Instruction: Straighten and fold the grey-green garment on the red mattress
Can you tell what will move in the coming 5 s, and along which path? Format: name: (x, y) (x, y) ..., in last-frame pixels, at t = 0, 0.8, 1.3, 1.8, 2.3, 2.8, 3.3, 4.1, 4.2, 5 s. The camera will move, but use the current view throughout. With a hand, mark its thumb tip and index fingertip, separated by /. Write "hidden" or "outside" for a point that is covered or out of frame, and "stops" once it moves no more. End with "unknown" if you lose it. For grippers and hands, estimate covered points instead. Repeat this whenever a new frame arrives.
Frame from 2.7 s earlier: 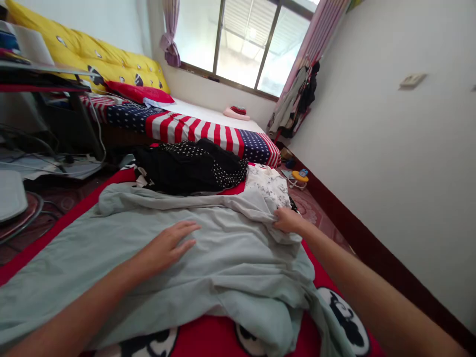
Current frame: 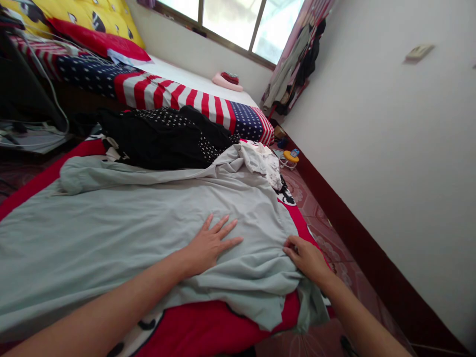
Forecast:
grey-green garment: (171, 233) (174, 243) (169, 217) (181, 209) (193, 212) (188, 215) (185, 220) (178, 211) (181, 212) (179, 218)
left hand: (222, 254)/(243, 241) (55, 333)/(93, 319) unknown

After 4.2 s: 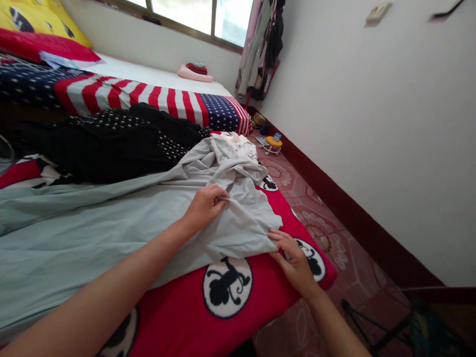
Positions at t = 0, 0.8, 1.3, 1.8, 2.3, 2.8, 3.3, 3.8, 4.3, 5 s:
grey-green garment: (141, 223) (141, 231) (150, 226) (149, 224) (161, 215) (167, 212) (162, 216) (166, 213) (161, 215) (149, 216)
left hand: (226, 201)/(229, 201) (222, 231)/(231, 213) (131, 284)/(143, 277) (131, 287)/(139, 284) outside outside outside outside (68, 265)/(73, 236) (176, 236)/(184, 214)
right hand: (272, 250)/(270, 251) (252, 243)/(245, 230) (207, 226)/(198, 221) (174, 212)/(177, 215) (175, 217)/(179, 216) (164, 226)/(168, 219) (168, 222)/(174, 220) (170, 220)/(176, 218) (172, 219)/(175, 217) (185, 208)/(178, 203)

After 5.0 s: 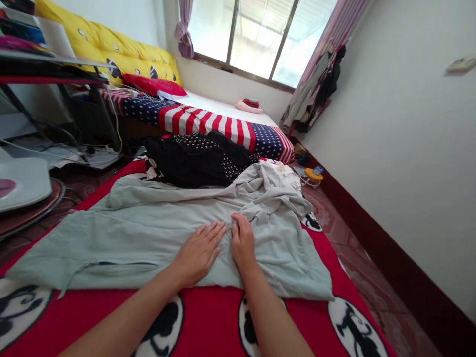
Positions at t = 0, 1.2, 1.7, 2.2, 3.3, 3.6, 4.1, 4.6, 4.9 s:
grey-green garment: (205, 223) (188, 230) (181, 239) (196, 234) (203, 234) (198, 236) (203, 236) (208, 235) (211, 235)
left hand: (221, 249)/(231, 230) (217, 245)/(226, 231) (143, 212)/(150, 192) (150, 228)/(142, 210) (151, 233)/(147, 224) (136, 175)/(132, 173) (63, 236)/(91, 227) (93, 243)/(95, 234) (118, 223)/(122, 216)
right hand: (234, 225)/(229, 218) (308, 194)/(319, 185) (211, 234)/(211, 207) (260, 223)/(264, 209) (267, 224)/(269, 217) (273, 223)/(272, 222) (275, 258)/(268, 259) (278, 265)/(270, 264) (277, 265)/(270, 264)

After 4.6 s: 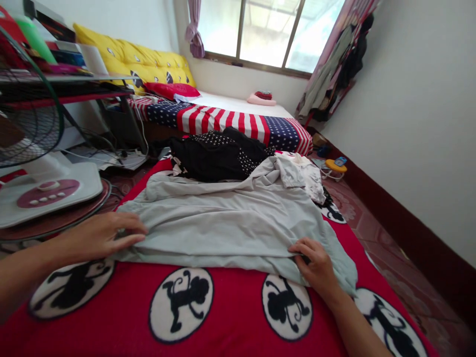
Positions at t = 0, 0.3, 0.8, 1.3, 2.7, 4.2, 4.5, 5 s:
grey-green garment: (231, 223) (233, 223) (226, 224) (220, 223) (228, 221) (210, 224) (204, 229) (204, 229)
left hand: (141, 226)/(140, 219) (155, 212)/(157, 207) (216, 211)/(223, 213) (256, 242)/(258, 220) (265, 247)/(266, 225) (248, 216)/(249, 204) (248, 215)/(249, 205) (231, 207)/(233, 185)
right hand: (298, 253)/(290, 252) (297, 253)/(290, 252) (299, 258)/(292, 258) (306, 259)/(298, 249) (299, 246)/(296, 236) (271, 207)/(268, 205) (281, 179)/(281, 178) unknown

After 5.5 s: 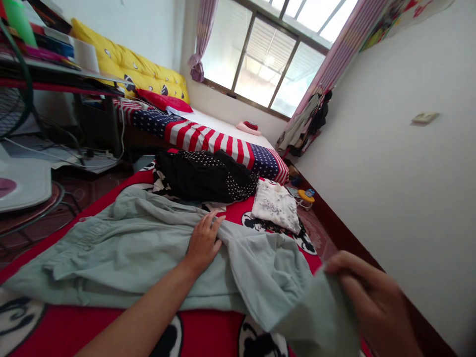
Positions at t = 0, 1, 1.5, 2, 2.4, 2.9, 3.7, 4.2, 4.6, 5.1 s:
grey-green garment: (182, 260) (204, 260) (212, 265) (214, 264) (203, 266) (188, 257) (186, 256) (191, 259) (193, 255) (194, 256)
left hand: (217, 237)/(225, 216) (136, 202)/(123, 188) (115, 177)/(115, 183) (109, 209)/(109, 200) (222, 233)/(230, 232) (234, 245)/(238, 239) (229, 246)/(242, 247) (253, 281)/(256, 276) (242, 279)/(244, 286) (257, 244)/(263, 250)
right hand: (312, 273)/(308, 274) (233, 252)/(234, 248) (238, 251)/(238, 252) (235, 264)/(233, 265) (233, 256)/(235, 270) (289, 238)/(286, 234) (293, 244)/(291, 242) stops

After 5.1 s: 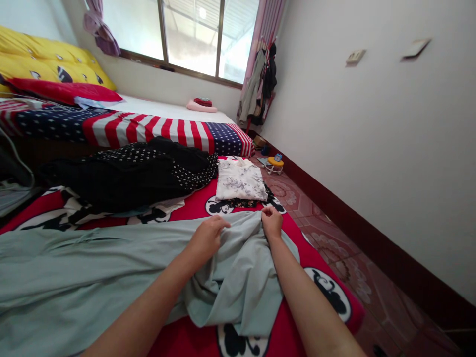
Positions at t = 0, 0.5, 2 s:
grey-green garment: (152, 270) (154, 272) (132, 282)
left hand: (222, 229)/(230, 231) (234, 244)/(235, 228) (203, 303)/(215, 290)
right hand: (264, 213)/(261, 212) (266, 207)/(267, 206) (275, 261)/(277, 251)

